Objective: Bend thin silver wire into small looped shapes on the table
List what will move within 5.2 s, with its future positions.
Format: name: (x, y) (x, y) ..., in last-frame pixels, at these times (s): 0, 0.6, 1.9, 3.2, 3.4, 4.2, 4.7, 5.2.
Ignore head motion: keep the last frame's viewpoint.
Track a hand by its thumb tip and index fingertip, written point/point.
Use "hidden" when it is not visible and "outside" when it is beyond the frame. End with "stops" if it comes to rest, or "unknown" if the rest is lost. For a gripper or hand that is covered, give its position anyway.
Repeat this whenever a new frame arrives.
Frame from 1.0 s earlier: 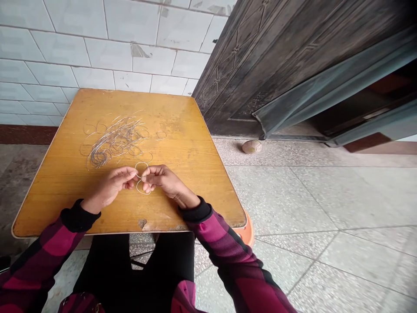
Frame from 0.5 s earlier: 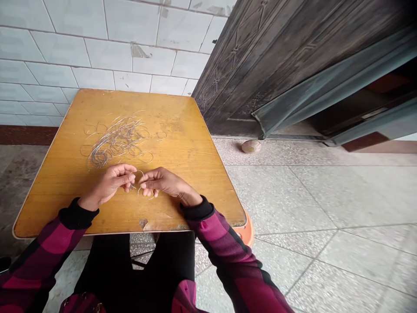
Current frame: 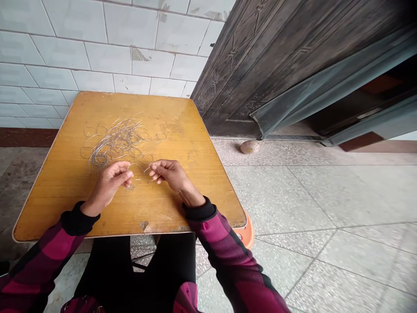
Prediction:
thin silver looped wire: (141, 174) (141, 187) (131, 177) (138, 177) (139, 178) (137, 179) (139, 180) (134, 175)
left hand: (132, 171)/(130, 165) (141, 187)/(135, 197) (131, 171)/(129, 181) (137, 179)/(136, 188) (139, 180)/(136, 189) (135, 179)/(134, 188) (138, 180)/(136, 190) (133, 174)/(132, 181)
right hand: (150, 167)/(149, 169) (144, 182)/(142, 187) (133, 177)/(133, 180) (139, 171)/(138, 169) (138, 172)/(140, 171) (141, 170)/(138, 166) (145, 169)/(138, 169) (142, 170)/(142, 155)

